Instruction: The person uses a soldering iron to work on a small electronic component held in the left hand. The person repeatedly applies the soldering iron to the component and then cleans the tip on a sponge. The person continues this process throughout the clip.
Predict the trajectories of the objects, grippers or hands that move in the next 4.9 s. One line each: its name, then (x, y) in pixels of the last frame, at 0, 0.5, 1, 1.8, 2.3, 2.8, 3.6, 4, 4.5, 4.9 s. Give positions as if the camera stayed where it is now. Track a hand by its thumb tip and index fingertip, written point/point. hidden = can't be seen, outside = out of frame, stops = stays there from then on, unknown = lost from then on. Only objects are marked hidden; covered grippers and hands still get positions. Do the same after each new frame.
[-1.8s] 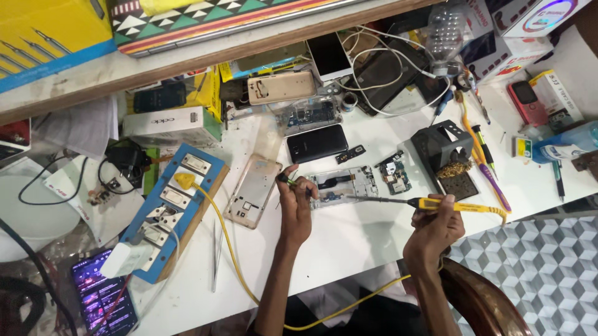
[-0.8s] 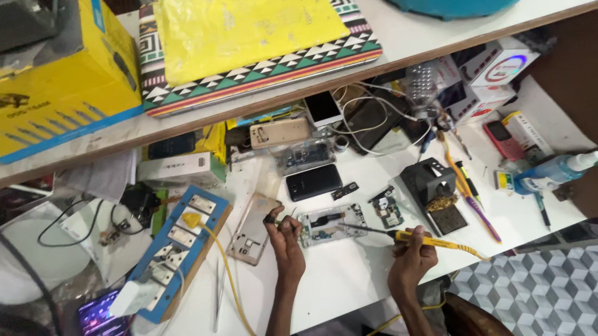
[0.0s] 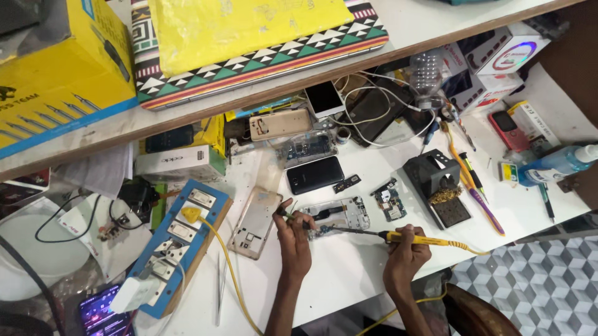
small green and black screwdriver: (289, 217) (293, 220) (288, 223) (288, 221) (280, 220) (272, 221) (281, 217) (287, 218) (292, 222) (292, 222)
left hand: (297, 215)/(294, 201) (302, 217)/(299, 201) (299, 220)/(295, 203) (296, 218)/(298, 202) (287, 216)/(289, 201) (279, 216)/(282, 202) (291, 215)/(292, 201) (298, 216)/(299, 205) (300, 219)/(301, 204) (302, 221)/(270, 201)

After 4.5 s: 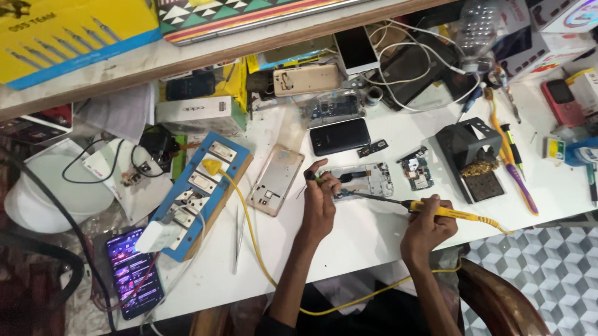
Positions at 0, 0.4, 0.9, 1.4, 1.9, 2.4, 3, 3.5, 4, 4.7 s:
yellow soldering iron: (423, 207) (423, 207) (422, 208) (423, 209) (428, 206) (435, 209) (436, 209) (436, 209) (433, 209) (429, 209)
small green and black screwdriver: (318, 180) (317, 180) (326, 182) (334, 191) (330, 183) (332, 185) (331, 183) (317, 183) stops
left hand: (326, 177)/(327, 162) (328, 180)/(296, 157) (335, 182)/(319, 159) (342, 187)/(333, 179) (343, 183)/(330, 169) (342, 185)/(332, 170) (343, 181)/(332, 171) (331, 180)/(317, 164) (336, 180)/(326, 164) (332, 181)/(318, 158)

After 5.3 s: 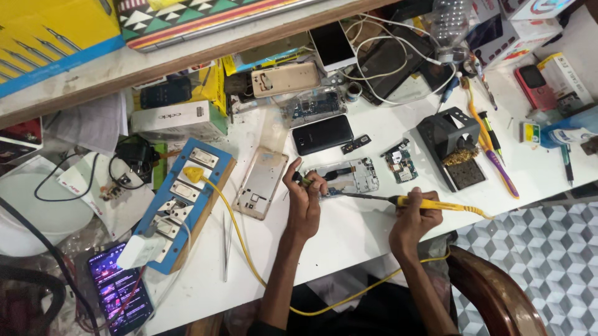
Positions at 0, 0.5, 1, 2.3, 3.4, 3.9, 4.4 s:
yellow soldering iron: (411, 202) (409, 201) (410, 204) (415, 202) (446, 194) (441, 188) (437, 188)
left hand: (316, 179)/(302, 158) (318, 182)/(303, 161) (316, 180)/(301, 158) (317, 181)/(304, 163) (318, 181)/(308, 167) stops
right hand: (417, 189)/(412, 202) (416, 187)/(410, 201) (417, 190)/(411, 205) (423, 190)/(415, 203) (432, 192)/(430, 185) (442, 181)/(432, 186) (440, 182)/(435, 184)

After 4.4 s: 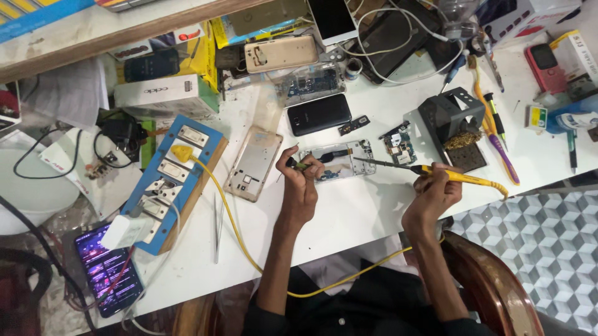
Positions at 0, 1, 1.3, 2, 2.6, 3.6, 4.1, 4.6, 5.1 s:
yellow soldering iron: (437, 172) (414, 175) (414, 176) (410, 177) (408, 178) (566, 201) (569, 168) (543, 143) (546, 165)
right hand: (440, 165)/(435, 167) (417, 166)/(413, 172) (415, 165)/(413, 173) (412, 167)/(407, 175) (411, 170)/(408, 176) (586, 194)/(579, 194) (566, 161)/(555, 165) (533, 137)/(546, 140) (551, 158)/(543, 165)

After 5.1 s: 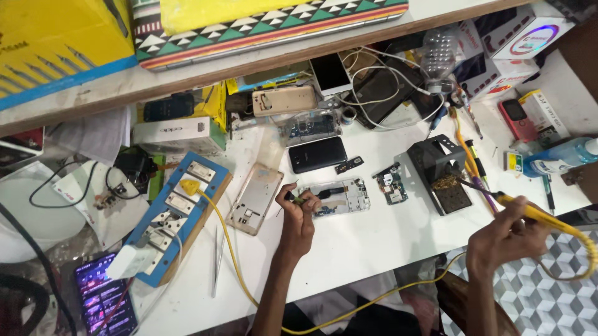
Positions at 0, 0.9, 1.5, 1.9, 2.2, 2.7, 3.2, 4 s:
yellow soldering iron: (517, 206) (527, 229) (513, 201) (508, 213) (532, 242) (406, 220) (398, 214) (398, 214)
right hand: (520, 200)/(515, 206) (540, 229)/(525, 231) (520, 196)/(516, 202) (518, 210)/(512, 209) (560, 245)/(530, 247) (419, 212)/(411, 215) (407, 205)/(399, 208) (407, 206)/(401, 210)

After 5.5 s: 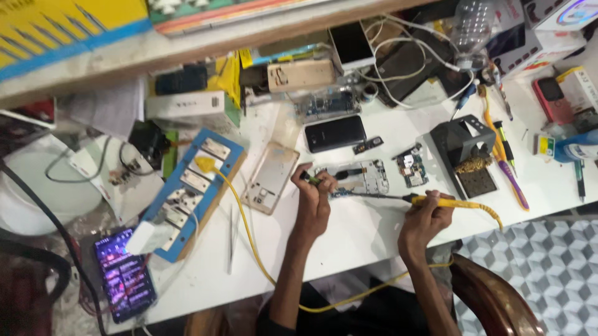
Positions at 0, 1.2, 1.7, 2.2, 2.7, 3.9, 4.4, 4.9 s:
yellow soldering iron: (425, 201) (430, 202) (431, 202) (432, 203) (431, 202) (540, 227) (581, 178) (522, 156)
right hand: (437, 190)/(429, 194) (441, 192)/(431, 196) (441, 193)/(432, 196) (444, 194)/(433, 197) (443, 193)/(433, 195) (562, 222)/(546, 224) outside/(592, 176) (529, 144)/(544, 149)

